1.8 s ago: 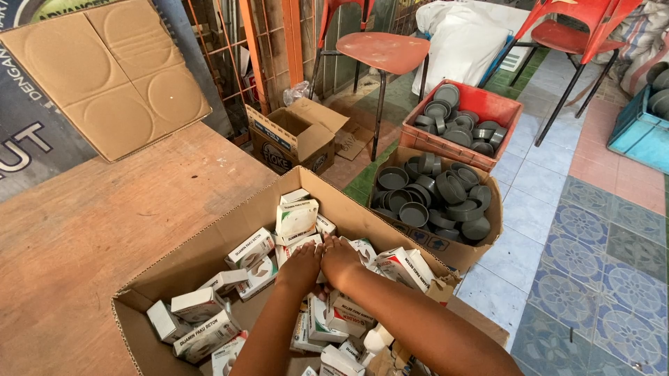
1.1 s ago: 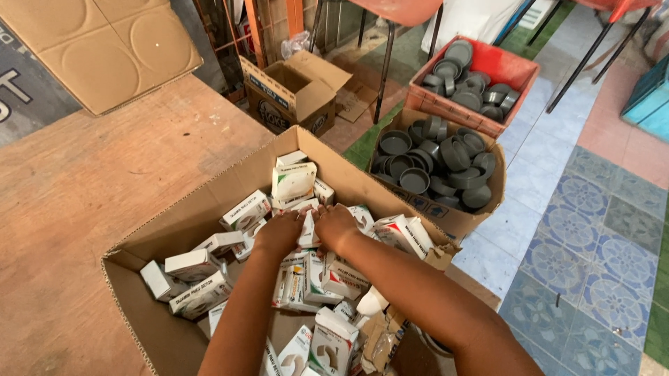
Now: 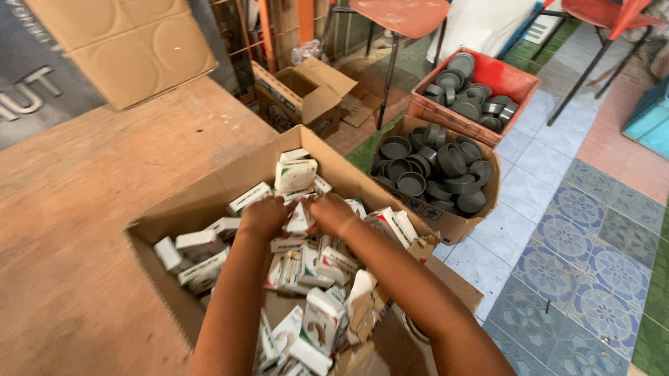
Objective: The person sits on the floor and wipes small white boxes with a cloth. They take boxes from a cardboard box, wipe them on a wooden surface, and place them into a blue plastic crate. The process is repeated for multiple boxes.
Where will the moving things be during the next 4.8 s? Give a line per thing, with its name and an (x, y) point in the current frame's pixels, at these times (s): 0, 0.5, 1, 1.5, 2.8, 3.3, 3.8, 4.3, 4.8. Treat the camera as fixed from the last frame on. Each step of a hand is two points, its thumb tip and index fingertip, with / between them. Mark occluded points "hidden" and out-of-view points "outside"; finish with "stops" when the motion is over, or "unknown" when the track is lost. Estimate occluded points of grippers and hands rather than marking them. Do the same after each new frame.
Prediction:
small white cable clip box: (299, 218) (255, 256) outside outside outside outside outside outside outside
left hand: (287, 238)/(295, 202) (238, 296)/(238, 244) outside outside outside outside outside outside outside
right hand: (310, 238)/(310, 210) (266, 288)/(254, 233) outside outside outside outside outside outside outside

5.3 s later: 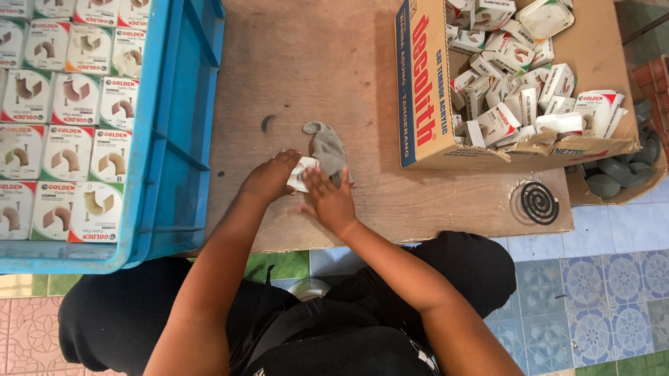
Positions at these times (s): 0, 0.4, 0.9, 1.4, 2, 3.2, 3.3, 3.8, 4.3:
small white cable clip box: (303, 174) (301, 172) (296, 174) (297, 172) (302, 175) (303, 171) (302, 169) (295, 170) (288, 170)
left hand: (291, 189)/(299, 156) (291, 189)/(299, 156) (287, 193)/(292, 142) (282, 188)/(293, 139) (281, 160)/(296, 144) (296, 194)/(295, 151) (294, 194)/(294, 150) (293, 196)/(283, 145) (283, 187)/(278, 141)
right hand: (296, 208)/(300, 174) (292, 218)/(296, 183) (285, 193)/(289, 166) (277, 201)/(282, 170) (301, 205)/(312, 169) (302, 201)/(303, 172) (300, 185)/(303, 155) (293, 184)/(299, 151) (278, 182)/(284, 150)

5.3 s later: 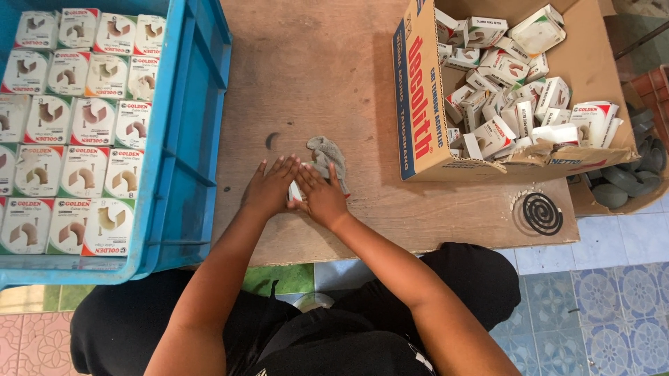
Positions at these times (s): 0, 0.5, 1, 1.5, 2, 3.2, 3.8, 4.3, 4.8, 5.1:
small white cable clip box: (296, 188) (301, 183) (301, 180) (304, 186) (306, 185) (298, 189) (307, 186) (301, 173) (305, 176) (300, 172)
left hand: (296, 208)/(297, 162) (295, 209)/(298, 163) (294, 212)/(296, 160) (302, 213)/(300, 162) (302, 210)/(301, 162) (299, 213)/(297, 157) (300, 212)/(299, 165) (291, 193)/(298, 152) (299, 177)/(297, 175) (290, 176)/(291, 174)
right hand: (287, 204)/(294, 173) (291, 228)/(291, 197) (289, 227)/(288, 197) (302, 201)/(306, 175) (303, 226)/(309, 190) (291, 195)/(295, 170) (308, 206)/(308, 161) (307, 191)/(302, 150) (317, 176)/(307, 167) (314, 180)/(301, 174)

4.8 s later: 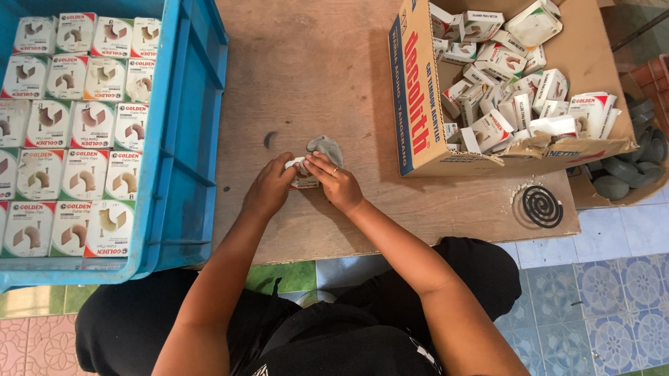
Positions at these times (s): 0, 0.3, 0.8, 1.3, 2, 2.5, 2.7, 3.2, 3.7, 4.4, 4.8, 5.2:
small white cable clip box: (302, 172) (296, 168) (299, 187) (299, 186) (299, 186) (298, 185) (296, 185) (287, 188) (287, 189) (297, 186) (295, 184) (292, 190)
grey cloth glove rag: (325, 150) (325, 150) (325, 150) (325, 150) (322, 162) (324, 171) (321, 163) (318, 161) (314, 160) (314, 159) (314, 157) (314, 153)
left hand: (296, 174)/(294, 172) (287, 173)/(288, 171) (295, 218)/(299, 192) (298, 212)/(299, 195) (298, 213)/(289, 164) (295, 214)/(282, 165) (296, 215)/(279, 163) (295, 216)/(275, 156) (292, 217)/(281, 159) (298, 221)/(278, 153) (293, 215)/(278, 156) (292, 215)/(284, 161)
right hand: (314, 172)/(304, 164) (311, 176)/(297, 171) (325, 191)/(317, 183) (306, 227)/(303, 200) (301, 229)/(303, 187) (303, 244)/(306, 198) (293, 216)/(300, 177) (279, 201)/(282, 169) (279, 203)/(283, 172) (320, 224)/(303, 202) (300, 221)/(290, 194) (288, 196)/(288, 168)

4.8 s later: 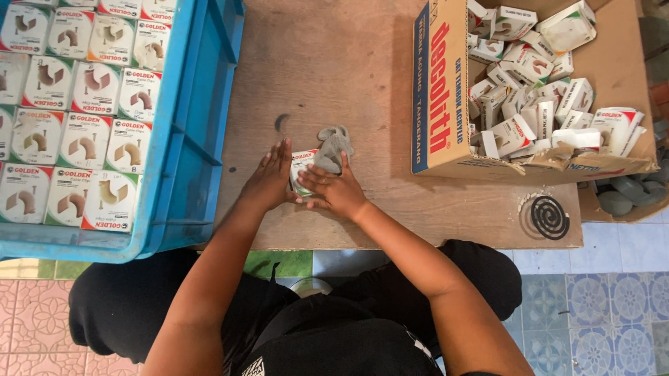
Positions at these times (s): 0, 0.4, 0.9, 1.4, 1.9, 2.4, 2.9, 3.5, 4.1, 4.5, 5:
grey cloth glove rag: (333, 149) (332, 144) (333, 143) (336, 152) (338, 166) (336, 160) (337, 159) (336, 157) (336, 163) stops
right hand: (305, 210)/(296, 181) (294, 184)/(296, 154) (291, 181)/(300, 151) (295, 192)/(303, 161) (294, 217)/(306, 176) (283, 200)/(290, 165) (282, 187)/(287, 159) (283, 190)/(287, 162) (298, 231)/(299, 190) (288, 209)/(294, 175) (283, 193)/(289, 167)

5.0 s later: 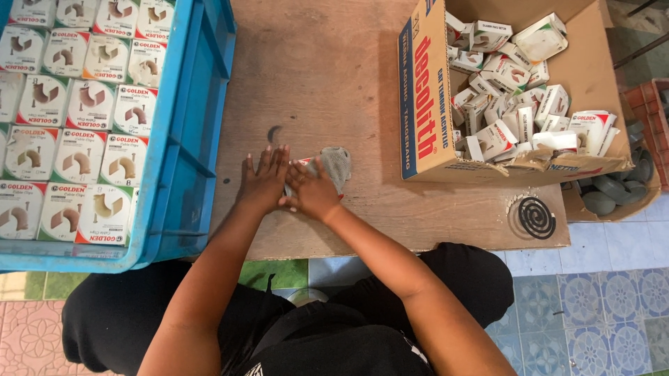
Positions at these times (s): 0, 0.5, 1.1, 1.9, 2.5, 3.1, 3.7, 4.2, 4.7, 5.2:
small white cable clip box: (296, 180) (301, 180) (302, 181) (299, 162) (303, 164) (296, 179) stops
grey cloth glove rag: (334, 167) (333, 168) (336, 162) (344, 158) (344, 158) (344, 158) (336, 160) (335, 168) stops
left hand: (289, 209)/(286, 146) (294, 210)/(289, 149) (296, 208)/(289, 148) (291, 184)/(305, 142) (300, 174)/(307, 165) (298, 207)/(296, 178) (294, 205)/(295, 179) (290, 206)/(292, 166) (290, 207)/(291, 148) (282, 207)/(293, 147)
right hand: (279, 199)/(283, 174) (309, 233)/(303, 197) (306, 209)/(305, 175) (304, 184)/(301, 151) (316, 174)/(307, 164) (307, 211)/(298, 185) (326, 159)/(320, 158) (300, 228)/(303, 189) (296, 229)/(300, 190) (286, 215)/(291, 180)

